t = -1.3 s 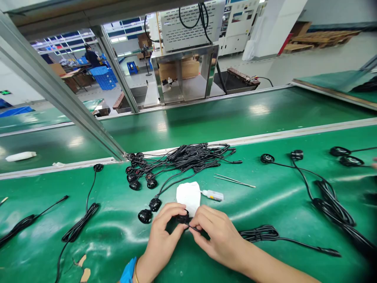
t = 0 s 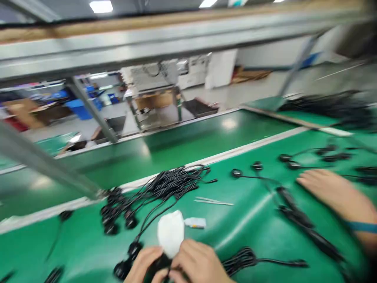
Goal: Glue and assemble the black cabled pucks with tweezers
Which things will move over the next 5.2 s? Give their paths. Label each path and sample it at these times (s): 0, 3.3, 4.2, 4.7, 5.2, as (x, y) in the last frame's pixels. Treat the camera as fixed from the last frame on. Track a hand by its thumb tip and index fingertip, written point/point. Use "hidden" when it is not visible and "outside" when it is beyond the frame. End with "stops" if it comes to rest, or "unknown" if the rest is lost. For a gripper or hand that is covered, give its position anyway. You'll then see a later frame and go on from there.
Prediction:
black cabled puck: (163, 263) (224, 176) stops
black cabled puck: hidden hidden (97, 217) (93, 219) (69, 251)
left hand: (167, 259)/(166, 248) (94, 253)/(90, 240) (102, 219)/(100, 204) (96, 224)/(98, 212) (92, 245)/(92, 234)
right hand: (173, 270)/(172, 269) (159, 196)/(153, 190) (159, 224)/(146, 230) (162, 220)/(147, 228) (138, 271)/(133, 270)

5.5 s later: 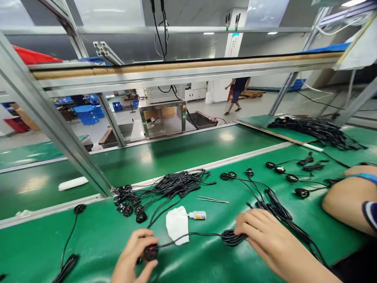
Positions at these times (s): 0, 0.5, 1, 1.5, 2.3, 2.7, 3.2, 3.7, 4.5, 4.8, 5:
black cabled puck: (151, 252) (179, 242) (183, 250) (179, 250) (180, 250) (182, 253) (181, 249) (181, 250) (176, 251) (174, 249) (178, 251)
left hand: (152, 256)/(156, 242) (183, 251)/(179, 229) (180, 256)/(180, 236) (184, 260)/(181, 242) (181, 256)/(182, 238) (181, 255)/(184, 239) (184, 258)/(183, 239) (187, 257)/(185, 236) (185, 255)/(184, 243) (181, 250)/(180, 241) (183, 254)/(183, 237)
right hand: (248, 235)/(236, 239) (191, 238)/(185, 237) (193, 242)/(189, 242) (193, 247)/(190, 248) (194, 249)/(190, 245) (195, 253)/(189, 249) (193, 250)/(189, 249) (191, 251)/(188, 251) (187, 258)/(183, 260) (186, 254)/(186, 256) (188, 255)/(192, 265)

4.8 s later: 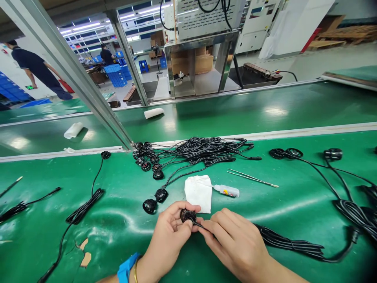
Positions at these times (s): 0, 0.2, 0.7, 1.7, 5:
black cabled puck: (188, 216) (192, 219) (196, 219) (195, 217) hidden
right hand: (203, 226)/(202, 228) (206, 227)/(209, 239) (207, 229)/(208, 236) (207, 223)/(207, 227) outside

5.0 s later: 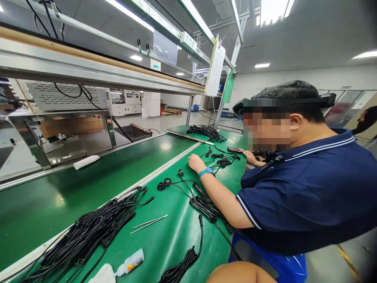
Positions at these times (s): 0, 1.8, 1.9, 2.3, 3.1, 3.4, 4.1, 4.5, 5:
small glue bottle: (131, 263) (136, 246) (133, 251) (131, 262) (132, 263) (141, 248) (138, 269) outside outside
right hand: (177, 153)/(174, 155) (121, 251)/(126, 255) (119, 256)/(125, 259) (116, 276)/(121, 269) (117, 279)/(120, 271) (128, 258)/(129, 261) outside outside outside

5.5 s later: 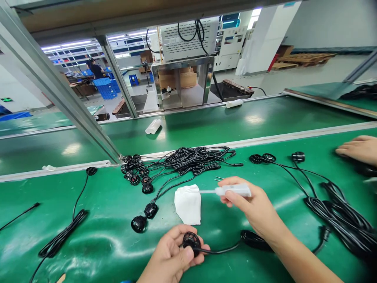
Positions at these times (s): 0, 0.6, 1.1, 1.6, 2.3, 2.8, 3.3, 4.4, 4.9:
black cabled puck: (191, 243) (195, 248) (182, 232) (181, 233) (180, 239) (181, 239) (181, 228) (182, 233) (181, 233)
small glue bottle: (234, 190) (215, 197) stops
metal tweezers: (220, 179) (220, 179) (220, 179) (220, 179) (220, 179) (220, 179) (220, 179) (201, 263) (194, 263)
left hand: (193, 247)/(195, 232) (197, 257)/(199, 239) (190, 236)/(189, 223) (188, 237)/(189, 222) (187, 249)/(190, 232) unknown
right hand: (223, 191)/(219, 188) (212, 200)/(206, 190) (199, 240)/(194, 241) (198, 237)/(193, 240) (196, 242)/(195, 247) (195, 242)/(198, 243) (224, 191)/(223, 190) (204, 252)/(196, 257) (201, 251)/(194, 257)

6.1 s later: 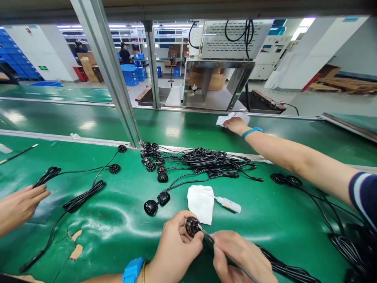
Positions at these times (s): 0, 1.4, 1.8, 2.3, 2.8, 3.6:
metal tweezers: (227, 254) (231, 243) (231, 236) (245, 231) (243, 237) (274, 206)
left hand: (203, 236)/(200, 222) (204, 243)/(206, 234) (203, 245)/(205, 238) (203, 245)/(207, 235) (204, 245)/(203, 230) (204, 223)/(197, 207)
right hand: (220, 245)/(213, 244) (223, 241)/(216, 245) (225, 240)/(216, 241) (234, 237)/(225, 235) (237, 234)/(225, 233) (215, 238)/(204, 232)

